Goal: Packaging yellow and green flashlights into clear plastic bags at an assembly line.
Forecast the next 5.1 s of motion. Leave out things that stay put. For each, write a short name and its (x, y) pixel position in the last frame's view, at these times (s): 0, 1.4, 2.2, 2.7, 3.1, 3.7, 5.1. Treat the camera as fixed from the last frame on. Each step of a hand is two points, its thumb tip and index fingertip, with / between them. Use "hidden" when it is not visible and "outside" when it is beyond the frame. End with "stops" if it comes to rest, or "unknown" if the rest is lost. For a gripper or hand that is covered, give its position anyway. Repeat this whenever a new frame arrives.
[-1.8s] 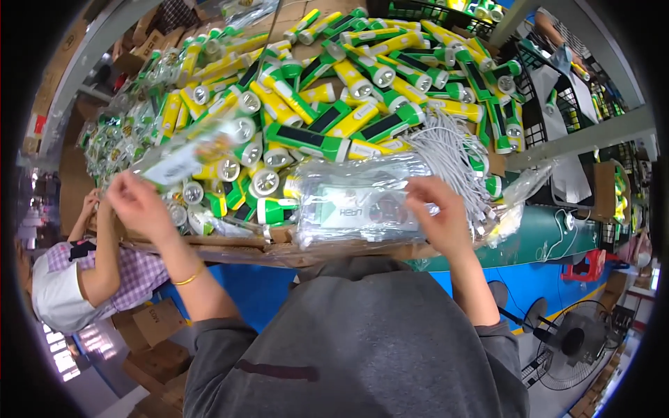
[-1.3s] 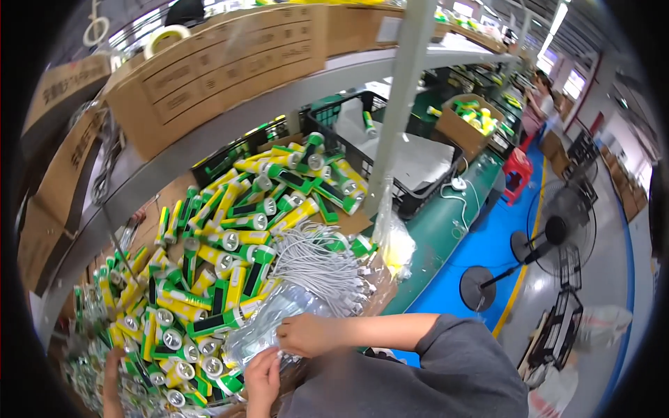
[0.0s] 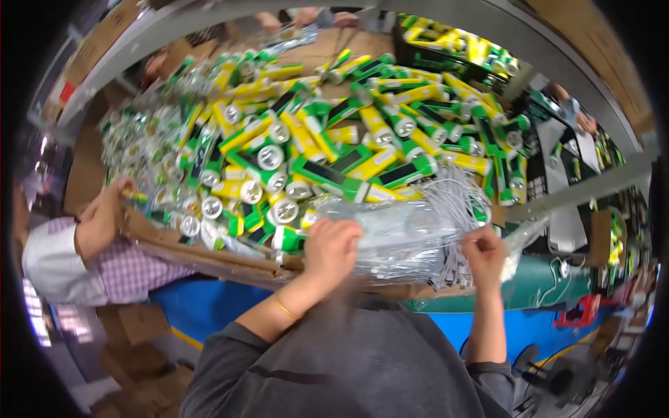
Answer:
yellow-green flashlight: (328, 179) (388, 238) (374, 237) (358, 241) (362, 226) (355, 219) (195, 167)
clear plastic bag: (402, 232) (385, 241) (375, 237) (361, 239) (369, 228) (361, 225) (195, 167)
white charging cable: hidden hidden (343, 234) (355, 258) hidden hidden hidden
left hand: (355, 241)/(357, 239) (339, 258)/(358, 239) (338, 268)/(344, 237) (315, 254)/(340, 235) (370, 266)/(375, 247) (346, 251)/(349, 238) (339, 257)/(336, 233)
right hand: (450, 247)/(450, 240) (454, 197)/(461, 197) (364, 238)/(359, 227) (397, 276)/(401, 269) (384, 259)/(380, 250) (407, 236)/(416, 228) (401, 271)/(396, 256)

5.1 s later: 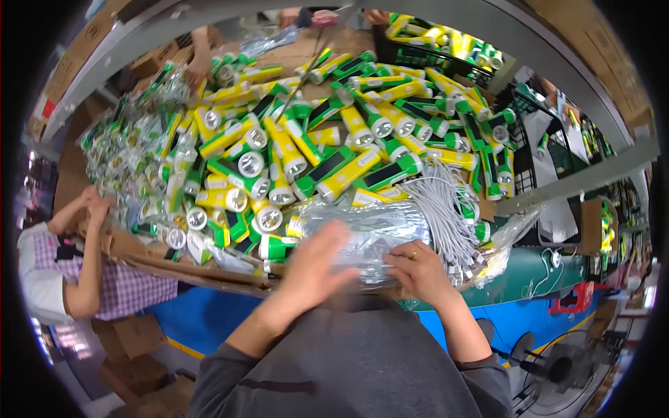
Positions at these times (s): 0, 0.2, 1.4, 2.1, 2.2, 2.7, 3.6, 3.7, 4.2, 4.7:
yellow-green flashlight: (388, 173) (388, 173) (388, 173) (388, 173) (385, 175) (362, 258) (370, 232) (365, 233) (338, 258) (338, 257)
clear plastic bag: (368, 242) (364, 243) (351, 242) (365, 242) (366, 243) (357, 241) (374, 238) (369, 239) (342, 256) (337, 246)
white charging cable: hidden hidden hidden hidden hidden hidden hidden (441, 168) (336, 263) hidden
left hand: (329, 262)/(325, 237) (354, 269)/(359, 250) (389, 271)/(379, 269) (335, 265)/(341, 266) (332, 275)/(341, 274) (329, 278)/(336, 233) (334, 260)/(341, 241) (335, 262)/(339, 233) (332, 279)/(325, 238) (307, 268)/(303, 228)
right hand: (393, 273)/(388, 258) (399, 256)/(397, 252) (411, 264)/(411, 254) (391, 182)/(380, 163) (391, 182)/(379, 162) (368, 270)/(354, 253) (440, 188)/(441, 183) (444, 179)/(446, 174) (351, 245)/(347, 243) (359, 246)/(354, 243)

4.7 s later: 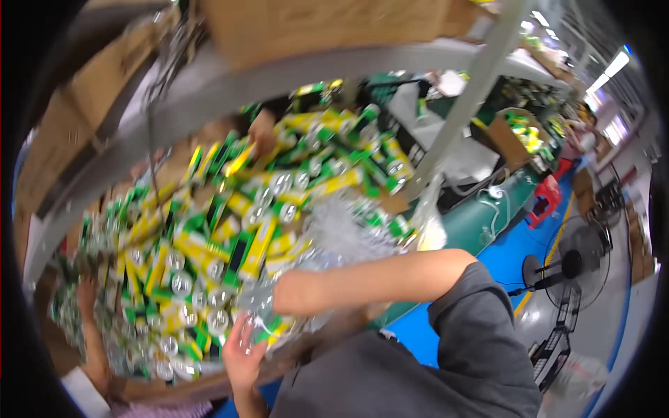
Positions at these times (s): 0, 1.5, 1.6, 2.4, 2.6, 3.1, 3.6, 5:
yellow-green flashlight: (280, 324) (161, 310) (154, 309) hidden hidden hidden hidden (135, 303)
yellow-green flashlight: (257, 249) (257, 249) (257, 249) (257, 249) (257, 249) (257, 249) (257, 249) (241, 238)
clear plastic bag: (277, 316) (157, 309) (151, 307) hidden hidden hidden hidden (133, 304)
clear plastic bag: hidden (302, 302) (302, 302) (297, 294) (296, 298) (295, 294) (316, 290) (279, 301)
left hand: (264, 344)/(243, 315) (119, 314)/(111, 314) (122, 314)/(111, 314) (284, 323)/(283, 313) (274, 313)/(273, 309) (267, 310)/(268, 309) (291, 305)/(293, 301) (271, 335)/(273, 318)
right hand: (293, 307)/(288, 306) (304, 312)/(294, 292) (307, 315)/(295, 297) (307, 308)/(305, 302) (292, 302)/(294, 296) (280, 311)/(282, 308) (325, 292)/(328, 287) (236, 268)/(228, 233)

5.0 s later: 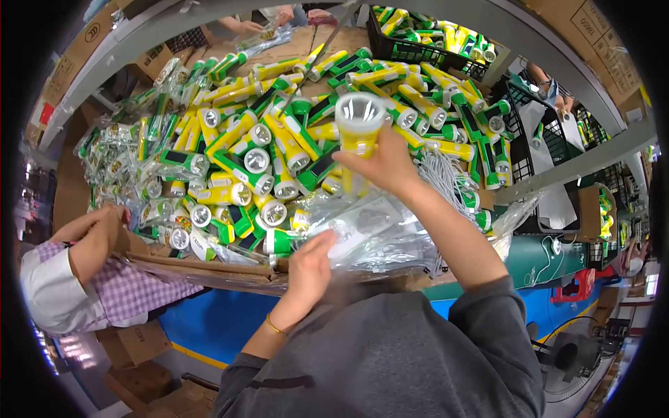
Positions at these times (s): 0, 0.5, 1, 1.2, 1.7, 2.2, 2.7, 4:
yellow-green flashlight: (358, 144) (397, 225) (390, 225) (390, 223) (370, 220) (369, 230) (376, 222) (321, 211)
clear plastic bag: (361, 225) (390, 235) (391, 231) (392, 229) (376, 236) (371, 232) (378, 224) (321, 212)
white charging cable: hidden hidden (441, 177) (437, 172) (340, 212) (361, 213) hidden hidden
left hand: (323, 254)/(336, 238) (340, 247)/(361, 213) (350, 248)/(356, 217) (346, 246)/(351, 215) (346, 244)/(345, 204) (337, 249)/(340, 209) (344, 241)/(357, 206) (266, 194)/(266, 193)
right hand: (337, 170)/(345, 132) (377, 232)/(374, 222) (441, 182)/(441, 182) (436, 181)/(435, 180) (375, 210)/(369, 204) (410, 246)/(405, 243) (403, 231)/(392, 208) (345, 274)/(334, 249)

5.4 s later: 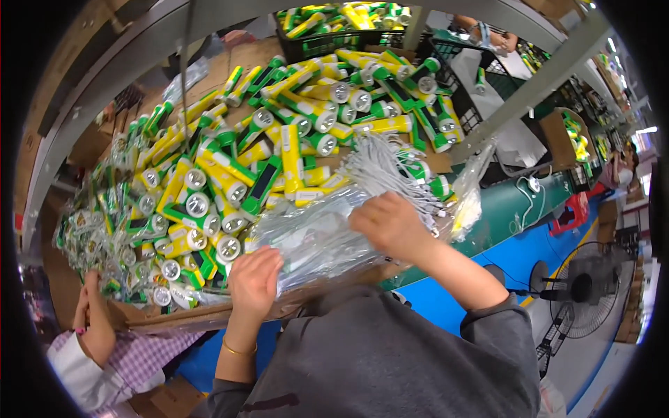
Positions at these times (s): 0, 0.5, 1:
left hand: (277, 262)/(276, 254) (319, 271)/(316, 268) (252, 252)/(251, 250)
right hand: (356, 235)/(345, 225) (329, 271)/(326, 262) (358, 248)/(356, 240)

